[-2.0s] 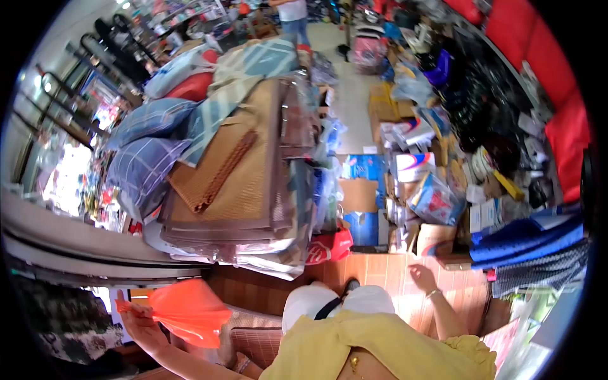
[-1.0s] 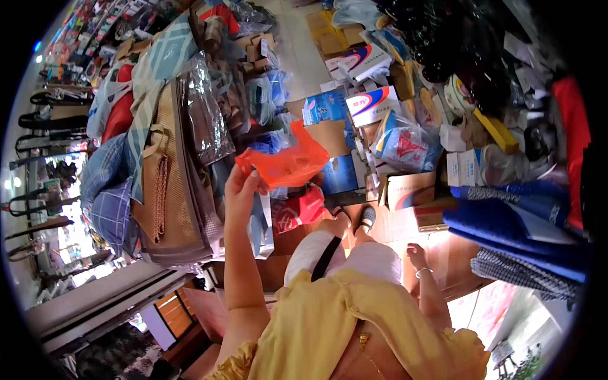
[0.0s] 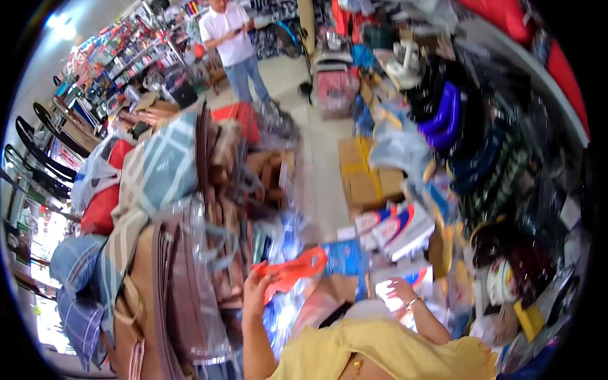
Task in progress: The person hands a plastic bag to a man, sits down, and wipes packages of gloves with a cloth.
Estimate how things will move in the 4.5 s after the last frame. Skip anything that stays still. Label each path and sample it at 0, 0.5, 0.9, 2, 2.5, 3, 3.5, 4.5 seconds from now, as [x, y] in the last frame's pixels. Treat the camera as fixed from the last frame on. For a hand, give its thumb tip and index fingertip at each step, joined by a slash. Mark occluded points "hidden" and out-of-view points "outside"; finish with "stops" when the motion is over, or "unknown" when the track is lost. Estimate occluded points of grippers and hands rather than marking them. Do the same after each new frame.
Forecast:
orange plastic bag: [293, 270] [285, 145] [276, 95] [263, 64] [265, 63] [263, 61] [266, 59] [269, 57]
left hand: [270, 280]/[268, 267] [263, 146]/[266, 145] [261, 96]/[260, 97] [257, 65]/[253, 68] [257, 63]/[256, 65] [256, 62]/[254, 63] [258, 60]/[257, 61] [262, 59]/[261, 59]
right hand: [392, 295]/[391, 290] [392, 228]/[391, 230] [372, 160]/[371, 160] [334, 73]/[332, 73] [323, 75]/[323, 76] [310, 51]/[309, 50] [312, 8]/[313, 5] [332, 87]/[334, 89]

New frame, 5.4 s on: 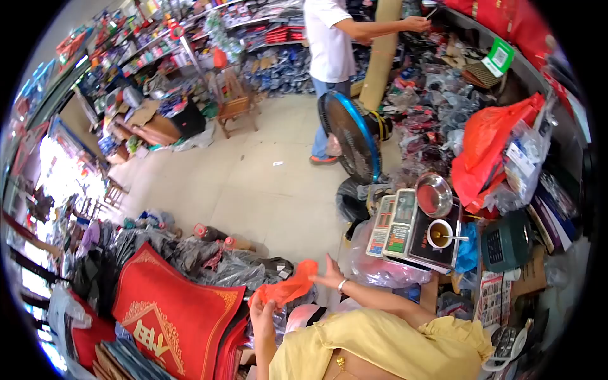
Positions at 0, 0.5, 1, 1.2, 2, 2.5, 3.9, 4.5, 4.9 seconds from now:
orange plastic bag: [289, 287] [313, 279] [297, 240] [277, 217] [272, 185] [247, 173] [280, 150] [228, 168] [246, 170]
left hand: [273, 301]/[271, 290] [305, 280]/[304, 269] [302, 237]/[307, 230] [290, 210]/[293, 207] [230, 196]/[228, 195] [237, 182]/[234, 182] stops
right hand: [312, 274]/[329, 254] [310, 267]/[307, 265] [303, 239]/[301, 226] [290, 215]/[287, 206] [262, 175]/[258, 171] [262, 159]/[259, 158] [252, 158]/[252, 161] [253, 145]/[251, 148] [255, 154]/[255, 157]

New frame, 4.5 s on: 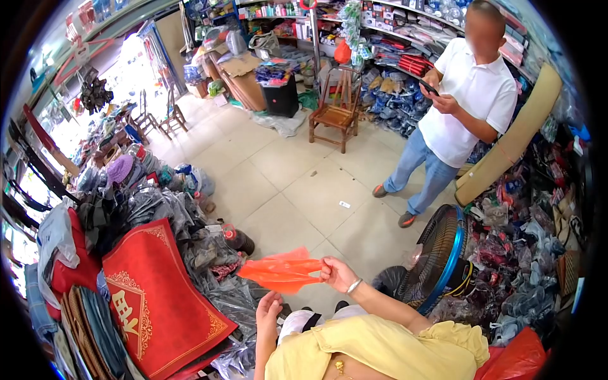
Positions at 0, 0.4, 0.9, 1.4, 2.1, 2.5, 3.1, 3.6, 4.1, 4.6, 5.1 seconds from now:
orange plastic bag: [281, 272] [301, 283] [346, 272] [271, 286] [330, 266] [279, 289] [348, 272] [272, 291] [355, 282] [285, 288] [331, 273]
right hand: [326, 260]/[322, 263] [322, 268]/[320, 272] [300, 275]/[300, 278] [323, 269]/[319, 272] [306, 275]/[305, 277] [321, 264]/[318, 268] [294, 282]/[293, 284] [313, 273]/[311, 277] [302, 282]/[299, 287] [314, 273]/[312, 275] [300, 265]/[297, 265]

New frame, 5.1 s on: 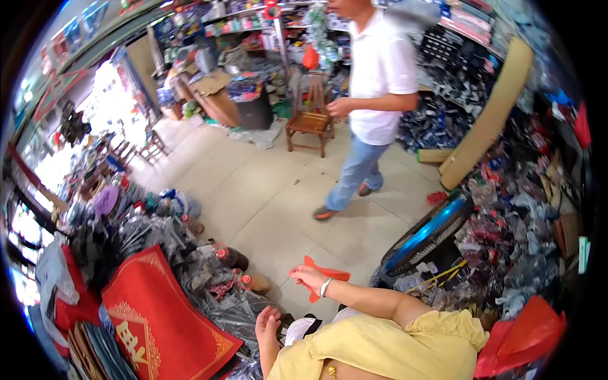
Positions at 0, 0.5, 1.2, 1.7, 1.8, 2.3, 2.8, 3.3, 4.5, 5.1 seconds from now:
orange plastic bag: [323, 276] [315, 251] [257, 194] [220, 181] [215, 178] [206, 168] [186, 160] [152, 159] [116, 154] [114, 157]
left hand: [272, 316]/[270, 308] [285, 304]/[282, 296] [206, 278]/[205, 273] [202, 233]/[201, 233] [201, 222]/[201, 223] [177, 192]/[177, 194] [157, 142]/[161, 143] [134, 136]/[135, 137] [107, 139]/[105, 140] [105, 141]/[103, 143]
right hand: [291, 273]/[289, 273] [312, 224]/[312, 223] [216, 156]/[217, 156] [185, 138]/[186, 139] [180, 138]/[181, 139] [175, 131]/[175, 133] [157, 135]/[158, 136] [150, 130]/[150, 131] [161, 113]/[161, 113] [168, 124]/[169, 125]

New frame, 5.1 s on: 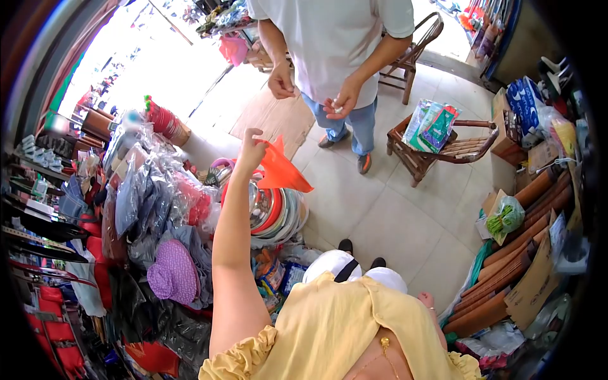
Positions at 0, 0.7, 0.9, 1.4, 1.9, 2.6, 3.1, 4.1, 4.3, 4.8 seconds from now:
orange plastic bag: [281, 170] [283, 172] [284, 170] [404, 23] stops
left hand: [265, 145]/[260, 133] [261, 144]/[257, 134] [258, 143]/[256, 131] [254, 137]/[249, 127] [301, 292]/[298, 289] [308, 287]/[307, 281] [284, 253]/[285, 255] [291, 158]/[290, 158] [279, 126]/[279, 125] [298, 72]/[298, 72]
right hand: [419, 294]/[419, 293] [417, 294]/[416, 293] [418, 294]/[418, 293] [423, 288]/[423, 286] [427, 286]/[426, 285] [407, 128]/[409, 109] [414, 236]/[415, 240] [383, 93]/[384, 94] [377, 96]/[377, 99] [498, 77]/[504, 82]

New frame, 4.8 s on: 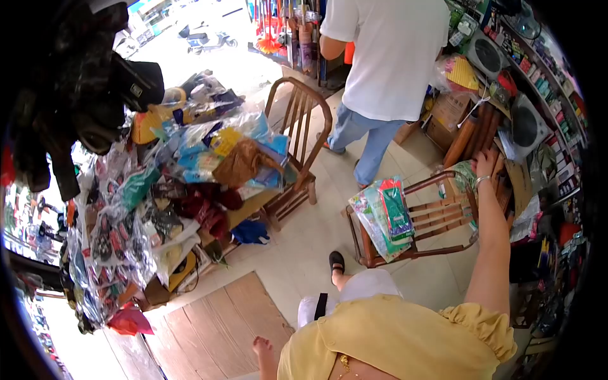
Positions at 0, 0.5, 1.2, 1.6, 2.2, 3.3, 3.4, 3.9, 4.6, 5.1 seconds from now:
dark wooden chair with a rounded slatted back: [294, 157] [294, 157] [288, 131] [294, 128] [345, 125] [223, 110] [223, 110] hidden hidden hidden
brown cloth: [243, 162] [243, 162] [243, 162] [243, 162] [243, 162] [243, 162] [243, 162] [239, 170] [253, 157] [272, 147]
left hand: [260, 337]/[257, 335] [259, 293]/[259, 293] [277, 258]/[275, 259] [305, 255]/[303, 255] [298, 236]/[293, 239] [313, 285]/[311, 288] [325, 276]/[323, 280] [285, 210]/[283, 214] [278, 174]/[273, 182] [278, 164]/[271, 179]
right hand: [473, 154]/[474, 150] [374, 162]/[374, 162] [311, 97]/[313, 101] [318, 97]/[322, 101] [389, 86]/[392, 89] [198, 57]/[199, 61] [191, 111]/[190, 109] [250, 166]/[235, 178] [242, 150]/[235, 154] [274, 143]/[271, 144]

